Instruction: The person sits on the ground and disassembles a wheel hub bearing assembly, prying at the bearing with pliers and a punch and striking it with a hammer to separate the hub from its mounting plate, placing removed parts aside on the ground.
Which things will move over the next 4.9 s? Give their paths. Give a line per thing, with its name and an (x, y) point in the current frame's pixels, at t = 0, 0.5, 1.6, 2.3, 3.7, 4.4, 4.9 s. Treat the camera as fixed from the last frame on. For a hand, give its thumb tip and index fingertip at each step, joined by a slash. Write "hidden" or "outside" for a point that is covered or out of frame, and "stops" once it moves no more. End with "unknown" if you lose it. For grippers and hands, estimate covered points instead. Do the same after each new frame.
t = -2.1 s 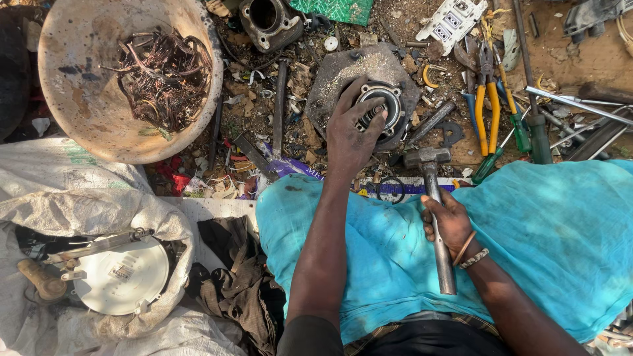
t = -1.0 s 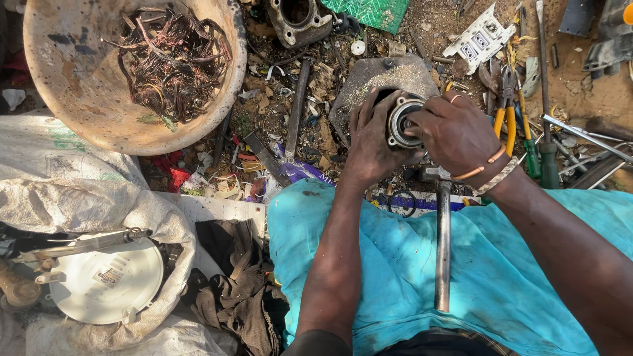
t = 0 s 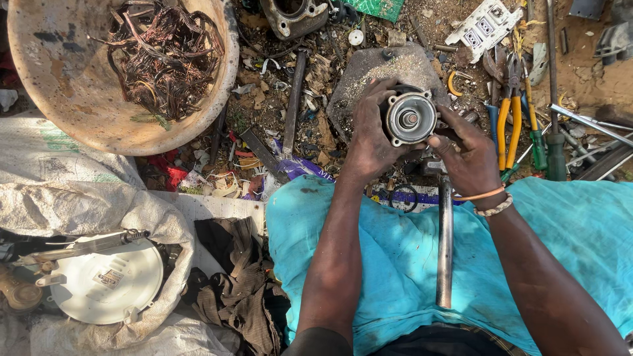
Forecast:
left hand: (426, 147)/(393, 90) (425, 154)/(398, 86) (432, 159)/(399, 84) (432, 164)/(404, 81) (425, 162)/(392, 99) (408, 162)/(384, 85) (410, 159)/(380, 84)
right hand: (426, 142)/(440, 107) (425, 139)/(435, 114) (436, 133)/(444, 103) (429, 139)/(450, 109) (401, 101)/(398, 92) (413, 166)/(425, 100) (407, 166)/(455, 92)

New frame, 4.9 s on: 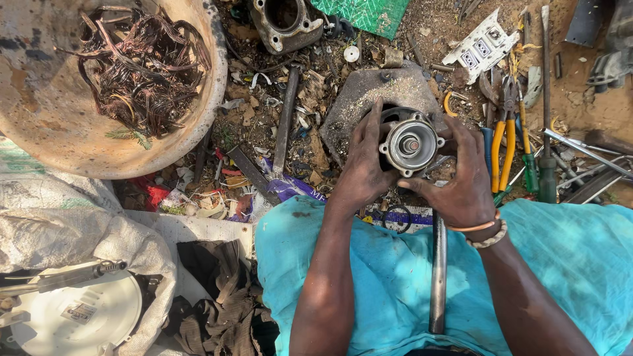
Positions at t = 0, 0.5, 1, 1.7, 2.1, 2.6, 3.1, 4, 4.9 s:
round metal hub bearing assembly with pulley: (409, 144) (404, 152) (404, 158) (408, 175) (410, 178) (408, 169) (411, 161) (359, 139) (358, 128)
yellow-handled pliers: (505, 132) (505, 132) (505, 132) (505, 132) (505, 132) (505, 132) (505, 132) (503, 120) (462, 234)
left hand: (403, 178)/(375, 101) (404, 170)/(387, 110) (404, 169)/(398, 130) (355, 146)/(406, 125) (356, 150)/(407, 130) (358, 143)/(402, 122) (364, 142)/(403, 126) (304, 145)/(337, 113) (300, 134)/(330, 102)
right hand: (401, 186)/(452, 115) (403, 217)/(450, 176) (380, 196)/(435, 130) (399, 222)/(455, 162) (388, 227)/(455, 184) (426, 212)/(450, 191) (434, 196)/(443, 187) (472, 141)/(509, 124) (472, 236)/(448, 206)

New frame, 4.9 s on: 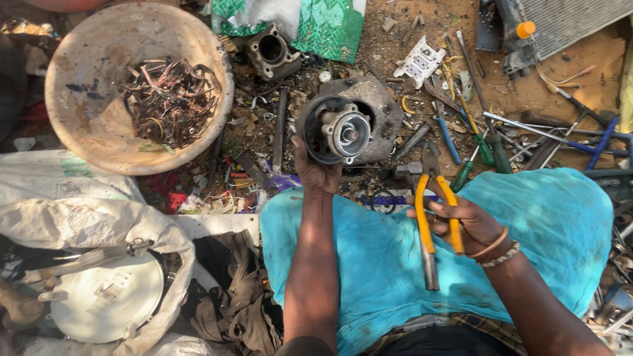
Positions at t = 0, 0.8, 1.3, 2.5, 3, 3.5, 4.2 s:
round metal hub bearing assembly with pulley: (338, 132) (363, 138) (372, 141) (366, 143) (348, 131) (353, 128) (352, 127)
yellow-handled pliers: (435, 196) (438, 212) (441, 209) (420, 197) (459, 171) (468, 168) (460, 169)
left hand: (292, 139)/(314, 116) (327, 130)/(346, 126) (340, 132)/(358, 129) (334, 135)/(345, 135) (307, 133)/(333, 117) (311, 132)/(340, 117) (306, 136)/(326, 121)
right hand: (447, 203)/(423, 184) (446, 226)/(431, 201) (451, 207)/(431, 198) (424, 222)/(421, 204) (460, 164)/(448, 164) (466, 150)/(463, 154) (457, 156)/(458, 151)

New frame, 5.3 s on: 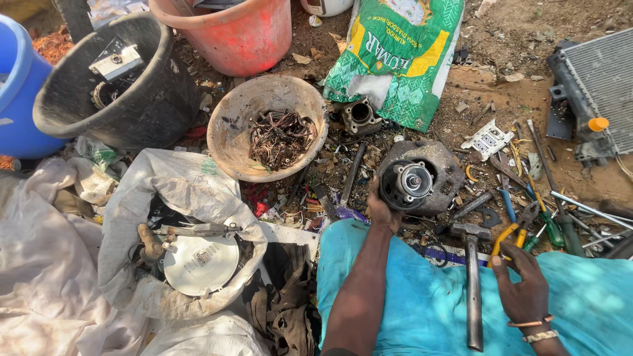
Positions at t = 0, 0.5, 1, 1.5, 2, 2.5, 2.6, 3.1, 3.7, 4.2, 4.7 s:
round metal hub bearing assembly with pulley: (408, 183) (397, 192) (371, 194) (371, 195) (382, 202) (381, 202) (380, 203) (380, 208) (385, 215) (387, 218) (389, 237)
yellow-handled pliers: (514, 233) (514, 233) (500, 235) (490, 231) (462, 220) (436, 229) (435, 228) (433, 234) (432, 235) (436, 239) (434, 251)
left hand: (372, 172)/(397, 162) (360, 179)/(387, 167) (344, 189)/(359, 176) (349, 188)/(359, 174) (373, 207)/(377, 196) (381, 216)/(375, 205) (380, 217)/(371, 205) (379, 225)/(368, 209) (383, 229)/(369, 210) (361, 225)/(373, 208) (369, 232)/(375, 212)
right hand: (494, 259)/(502, 243) (493, 265)/(496, 255) (491, 229)/(517, 206) (484, 224)/(492, 219) (450, 238)/(438, 214) (436, 254)/(439, 216) (434, 253)/(439, 215) (436, 260)/(441, 222) (446, 265)/(444, 220) (447, 269)/(454, 225) (450, 280)/(455, 238)

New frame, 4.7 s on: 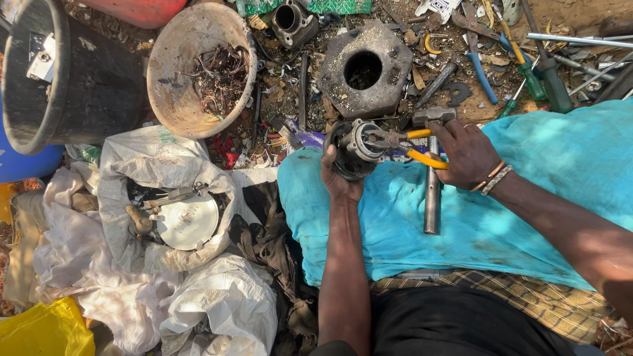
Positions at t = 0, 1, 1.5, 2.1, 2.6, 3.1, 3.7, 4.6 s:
round metal hub bearing assembly with pulley: (357, 147) (362, 143) (376, 154) (373, 139) (366, 132) (375, 141) (372, 142) (398, 119)
yellow-handled pliers: (412, 146) (419, 142) (481, 91) (488, 86) stops
left hand: (331, 149)/(340, 126) (325, 146)/(341, 119) (338, 143)/(367, 122) (336, 139)/(355, 120) (333, 135)/(353, 114) (332, 139)/(358, 107) (329, 149)/(348, 106) (360, 126)/(366, 111)
right hand: (435, 171)/(432, 126) (452, 161)/(443, 120) (513, 96)/(522, 76) (385, 134)/(393, 118) (379, 142)/(381, 115) (383, 168)/(387, 138) (383, 169)/(388, 140) (392, 136)/(402, 90)

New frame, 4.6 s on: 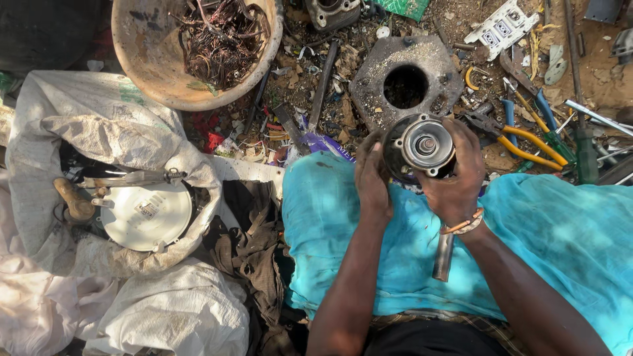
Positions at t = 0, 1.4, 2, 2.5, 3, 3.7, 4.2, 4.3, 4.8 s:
round metal hub bearing assembly with pulley: (420, 147) (404, 75) (426, 83) (422, 79) (423, 80) (416, 79) stops
flat dark metal chisel bar: (291, 129) (291, 129) (291, 129) (291, 129) (291, 129) (291, 129) (279, 121) (284, 129) (300, 44)
left hand: (379, 144)/(383, 126) (401, 127)/(393, 108) (444, 123)/(434, 82) (445, 120)/(429, 84) (447, 115)/(427, 84) (356, 83)/(338, 80) (293, 118)/(274, 122) (285, 113)/(270, 113) (310, 59)/(287, 42)
right hand: (412, 164)/(444, 123) (428, 127)/(438, 65) (430, 144)/(448, 85) (421, 139)/(436, 79) (422, 136)/(440, 79) (422, 135)/(471, 78) (453, 202)/(461, 182) (451, 201)/(458, 182) (438, 197)/(439, 183)

